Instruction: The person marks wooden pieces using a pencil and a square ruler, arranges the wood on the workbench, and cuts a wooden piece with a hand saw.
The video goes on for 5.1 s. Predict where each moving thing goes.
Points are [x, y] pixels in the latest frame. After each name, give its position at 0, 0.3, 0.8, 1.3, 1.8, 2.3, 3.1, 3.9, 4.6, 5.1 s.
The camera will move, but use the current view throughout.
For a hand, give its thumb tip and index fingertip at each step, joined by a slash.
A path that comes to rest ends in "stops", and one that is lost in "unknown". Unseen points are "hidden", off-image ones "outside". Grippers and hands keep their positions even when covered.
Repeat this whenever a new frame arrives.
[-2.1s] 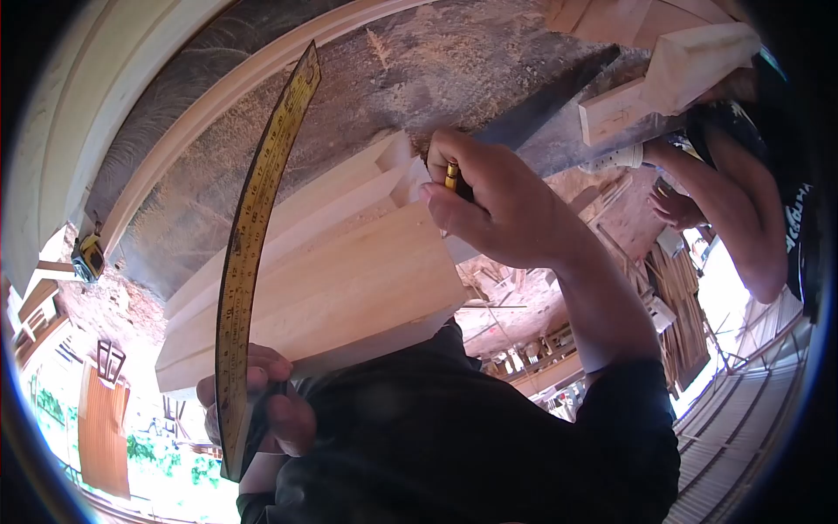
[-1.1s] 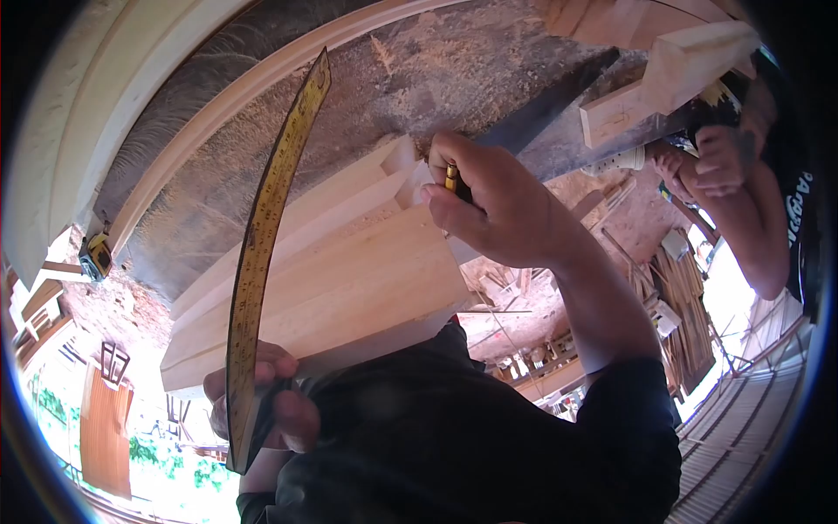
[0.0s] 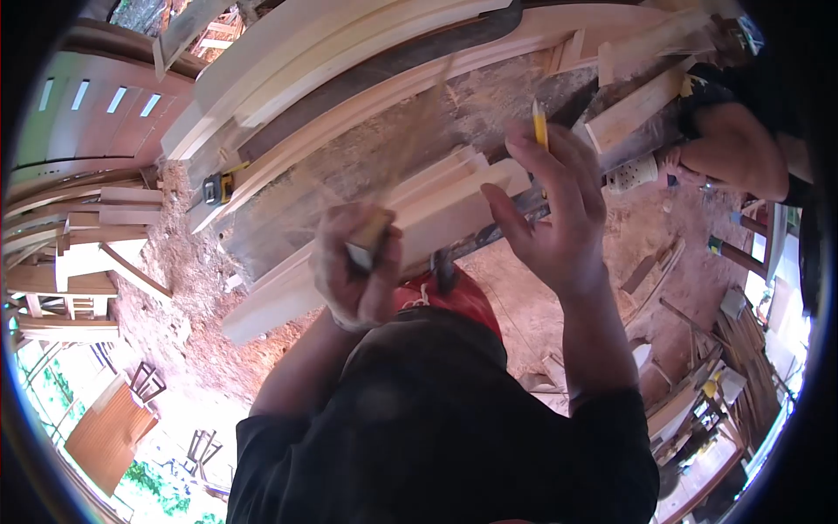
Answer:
yellow try square with black handle: [393, 177] [415, 308] [534, 272] [593, 279] [579, 199] [551, 204] [557, 232] [566, 249] [574, 264] [576, 266]
yellow pencil: [541, 128] [490, 232] hidden hidden hidden hidden hidden hidden hidden hidden
pale wooden piece with tenon end: [406, 233] [406, 233] [406, 233] [406, 233] [406, 233] [332, 261] [341, 236] [348, 230] [353, 243] [370, 254]
curved pale wooden piece: [399, 194] [399, 194] [348, 210] [334, 158] [329, 163] [325, 156] stops
left hand: [381, 243]/[367, 202] [366, 380]/[342, 315] [340, 283]/[314, 237] [333, 191]/[320, 149] [330, 183]/[312, 151] [361, 284]/[347, 242] [350, 262]/[343, 216] [348, 263]/[333, 207] [352, 269]/[343, 234] [358, 275]/[352, 254]
right hand: [503, 179]/[515, 140] [459, 268]/[476, 263] [523, 283]/[544, 287] [562, 299]/[577, 302] [549, 226]/[579, 220] [524, 233]/[546, 234] [526, 260]/[548, 255] [537, 274]/[560, 272] [546, 268]/[559, 268] [551, 270]/[561, 267]

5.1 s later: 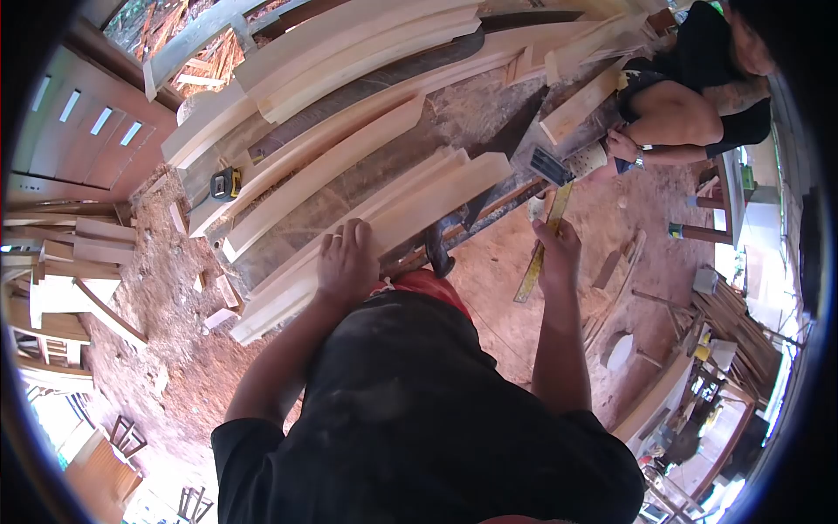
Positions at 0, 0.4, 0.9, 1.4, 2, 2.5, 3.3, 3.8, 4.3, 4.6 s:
yellow try square with black handle: [555, 216] [555, 209] [534, 184] [412, 217] [227, 278] [285, 244] [453, 183] [450, 163] stops
yellow pencil: hidden hidden hidden hidden hidden hidden [495, 213] [485, 224] [507, 202] [490, 193]
pale wooden piece with tenon end: [377, 236] [368, 229] [346, 229] [329, 250] [307, 265] [331, 246] [344, 226] [342, 216] stops
left hand: [370, 251]/[366, 229] [365, 246]/[363, 224] [365, 257]/[357, 219] [371, 271]/[328, 225] [284, 336]/[252, 300] [324, 312]/[310, 290] [455, 255]/[465, 228] [453, 226]/[463, 191] stops
right hand: [536, 222]/[543, 222] [535, 213]/[543, 213] [514, 202]/[526, 196] [430, 237]/[435, 217] [316, 235]/[313, 204] [329, 266]/[332, 269] [471, 226]/[481, 212] [503, 220]/[496, 212] [512, 214]/[509, 204] [495, 203]/[494, 197]

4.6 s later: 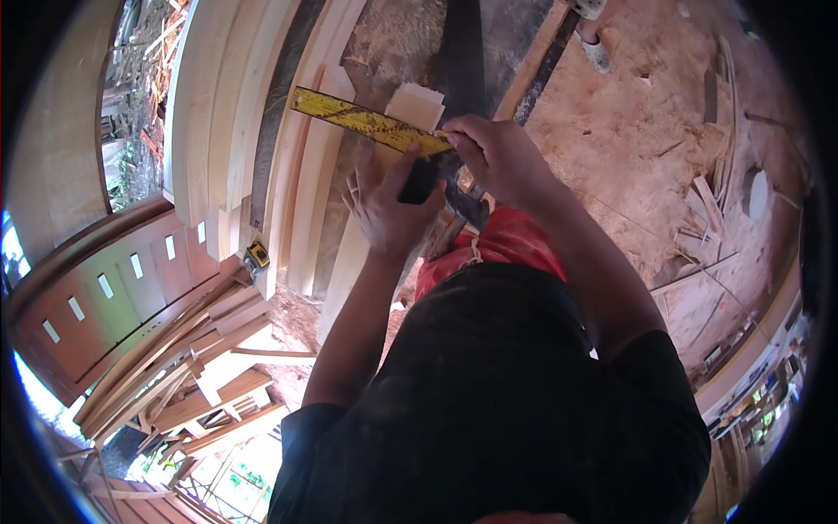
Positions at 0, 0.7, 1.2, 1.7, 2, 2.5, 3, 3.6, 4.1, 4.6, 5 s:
yellow try square with black handle: [377, 126] [371, 123] [371, 122] [369, 121] [368, 123] [370, 123] [362, 121] [355, 121] [357, 121] [365, 122] [364, 122]
pale wooden piece with tenon end: [363, 216] [359, 217] [359, 215] [357, 215] [355, 217] [353, 218] [349, 228] [345, 235] stops
right hand: [457, 140]/[455, 131] [441, 137]/[443, 132] [448, 139]/[451, 131] [438, 134]/[448, 133] [435, 136]/[447, 135] [436, 134]/[446, 131] [436, 137]/[436, 128] [402, 122]/[401, 114] [398, 118]/[405, 111] [402, 113]/[403, 104] [428, 127]/[411, 117]

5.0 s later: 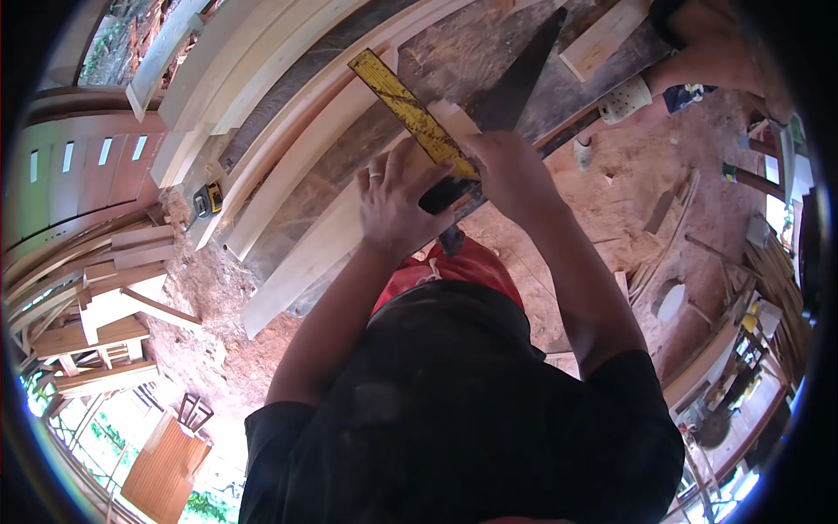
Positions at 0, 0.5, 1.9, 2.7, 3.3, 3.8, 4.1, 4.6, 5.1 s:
yellow try square with black handle: [416, 118] [419, 121] [613, 179] [445, 154] [427, 115] stops
yellow pencil: hidden hidden hidden hidden hidden [510, 150] [447, 141] [445, 138] [442, 135]
pale wooden piece with tenon end: [340, 223] [344, 224] [355, 212] [354, 206] [372, 178] [375, 170] [375, 164] stops
left hand: [443, 211]/[448, 167] [442, 210]/[448, 168] [370, 235]/[364, 191] [358, 248]/[355, 193] [417, 219]/[423, 172] [418, 213]/[423, 171] stops
right hand: [477, 154]/[466, 139] [491, 180]/[484, 166] [554, 241]/[563, 222] [462, 237]/[462, 225] [453, 196]/[467, 184] [513, 169]/[509, 154] [458, 153]/[457, 138] [453, 153]/[454, 137] [441, 152]/[451, 132]

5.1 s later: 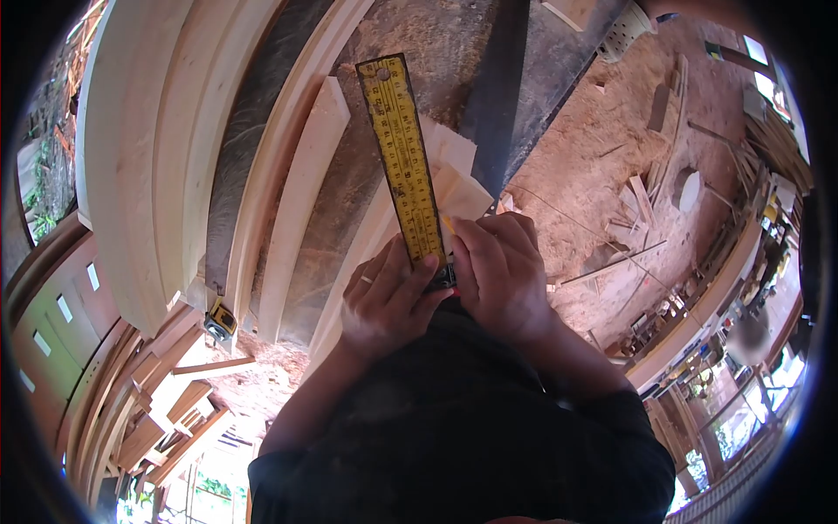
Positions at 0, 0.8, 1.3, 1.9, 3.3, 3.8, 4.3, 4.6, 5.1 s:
yellow try square with black handle: [403, 165] [403, 166] [407, 164] [411, 179] [487, 244] [520, 271] [510, 278] [457, 295] [423, 279]
yellow pencil: [448, 223] [450, 224] [448, 227] [452, 273] hidden hidden hidden [502, 322] [472, 276]
pale wooden piece with tenon end: [377, 252] [377, 253] [375, 258] [376, 293] [359, 326] [359, 348] [360, 346] [365, 397] [365, 397]
left hand: [444, 288]/[434, 254] [444, 289]/[435, 255] [442, 290]/[435, 253] [442, 298]/[432, 263] [380, 336]/[343, 306] [384, 344]/[344, 310] [379, 336]/[338, 310] [472, 382]/[471, 353] [329, 290]/[346, 273]
right hand: [454, 244]/[460, 221] [460, 244]/[463, 220] [460, 252]/[457, 230] [466, 281]/[464, 272] [543, 299]/[533, 274] [561, 323]/[555, 302] [544, 334]/[538, 311] [478, 354]/[483, 323] [488, 351]/[486, 342]

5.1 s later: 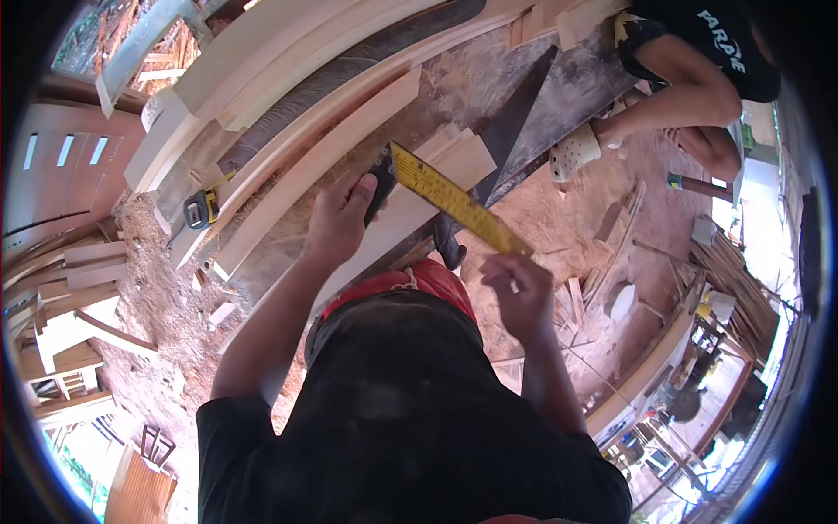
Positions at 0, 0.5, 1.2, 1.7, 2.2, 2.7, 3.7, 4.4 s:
yellow try square with black handle: [448, 196] [433, 190] [433, 183] [431, 179] [429, 177] [428, 178] [437, 188] [447, 197]
yellow pencil: [487, 199] [470, 164] [452, 176] [451, 174] [448, 174] [451, 181] hidden hidden
pale wooden piece with tenon end: [380, 229] [372, 221] [372, 217] [373, 214] [373, 212] [372, 214] [373, 219] [380, 220]
left hand: [372, 179]/[382, 182] [390, 199]/[385, 157] [402, 198]/[396, 154] [404, 197]/[399, 152] stops
right hand: [488, 268]/[486, 262] [475, 171]/[470, 157] [460, 181]/[458, 175] [458, 182]/[457, 171] [457, 182]/[453, 168] [457, 188]/[452, 172] [453, 178]/[446, 163] [479, 222]/[470, 212]

